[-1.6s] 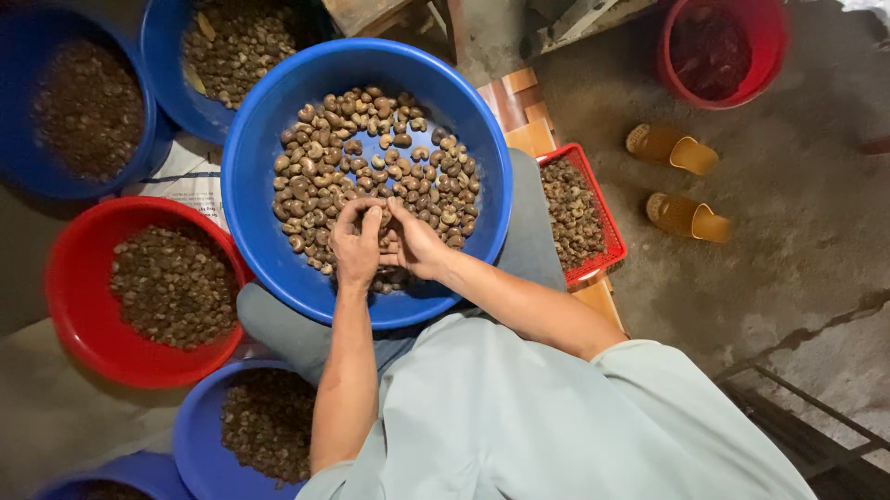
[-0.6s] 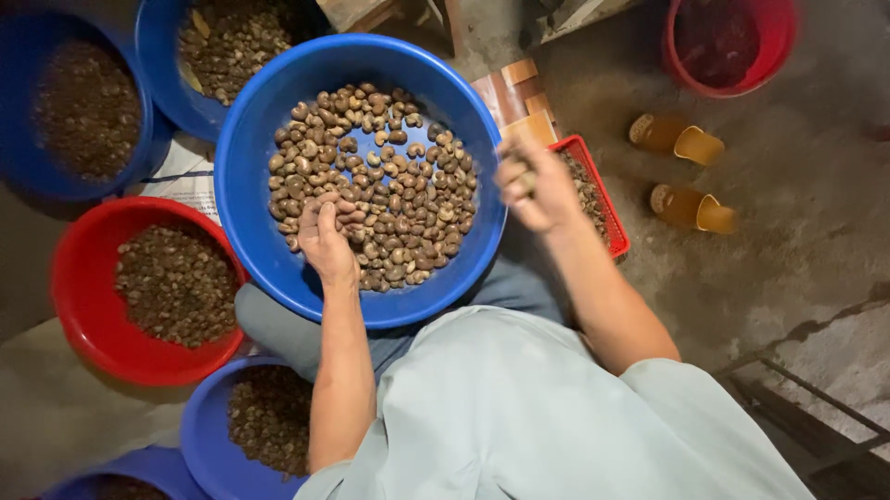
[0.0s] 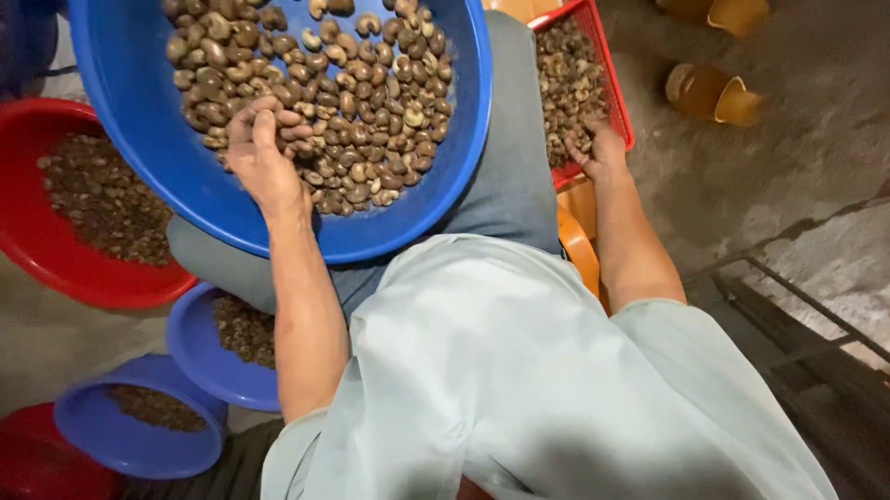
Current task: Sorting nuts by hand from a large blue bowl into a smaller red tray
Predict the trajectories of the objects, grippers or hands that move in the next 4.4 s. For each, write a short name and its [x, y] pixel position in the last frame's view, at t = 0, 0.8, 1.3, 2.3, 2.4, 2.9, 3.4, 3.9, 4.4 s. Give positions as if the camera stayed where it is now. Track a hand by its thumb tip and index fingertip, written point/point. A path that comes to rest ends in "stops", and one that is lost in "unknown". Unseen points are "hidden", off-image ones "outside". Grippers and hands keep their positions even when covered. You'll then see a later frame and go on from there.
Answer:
large blue bowl of nuts: [282, 69] [282, 69] [282, 69] [286, 90] stops
left hand: [263, 113]/[265, 105] [268, 111]/[277, 102] [326, 129]/[324, 134] [360, 60]/[355, 24] [371, 53]/outside [383, 84]/[396, 38] [351, 86]/[374, 18] [330, 67]/outside [349, 82]/[353, 49]
right hand: [585, 113]/[583, 120] [570, 40]/[571, 26] [336, 65]/[317, 4] [457, 40]/outside [463, 59]/[478, 14] [461, 57]/[479, 8] [460, 61]/[470, 17] [461, 62]/[474, 19] [466, 58]/[480, 11]

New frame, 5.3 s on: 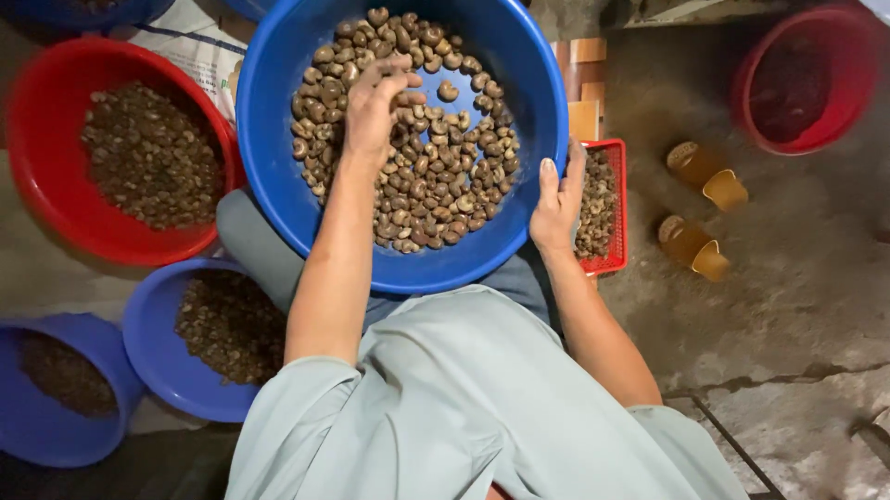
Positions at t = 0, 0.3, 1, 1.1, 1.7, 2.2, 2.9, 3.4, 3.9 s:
small handful of cashew nuts: [403, 100] [426, 97] [408, 110] [405, 112] [385, 125] [394, 117] hidden hidden hidden
left hand: [406, 77]/[411, 65] [448, 100]/[446, 105] [470, 135]/[465, 129] [472, 134]/[467, 128] [378, 113]/[392, 113] [409, 114]/[411, 107] [434, 84]/[425, 51] [426, 72]/[422, 51] [445, 98]/[431, 89]

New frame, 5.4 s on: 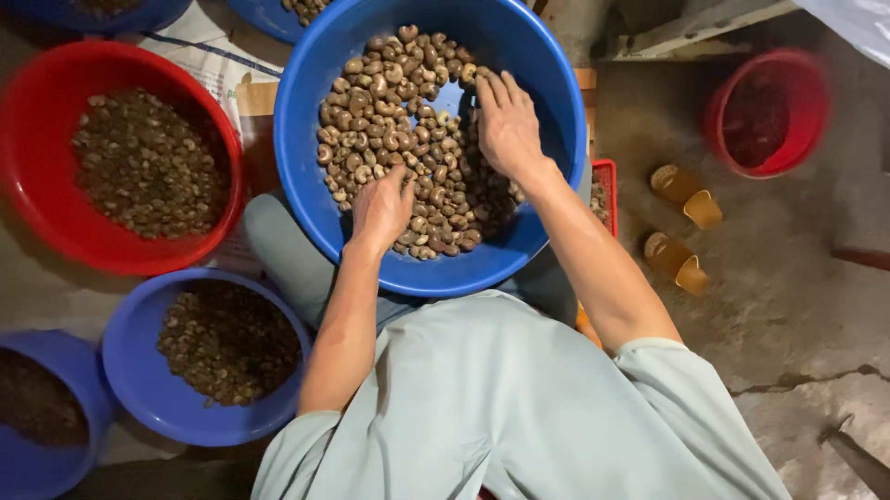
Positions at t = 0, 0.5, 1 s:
right hand: [480, 112]/[480, 77] [435, 123]/[441, 80] [435, 156]/[442, 117]

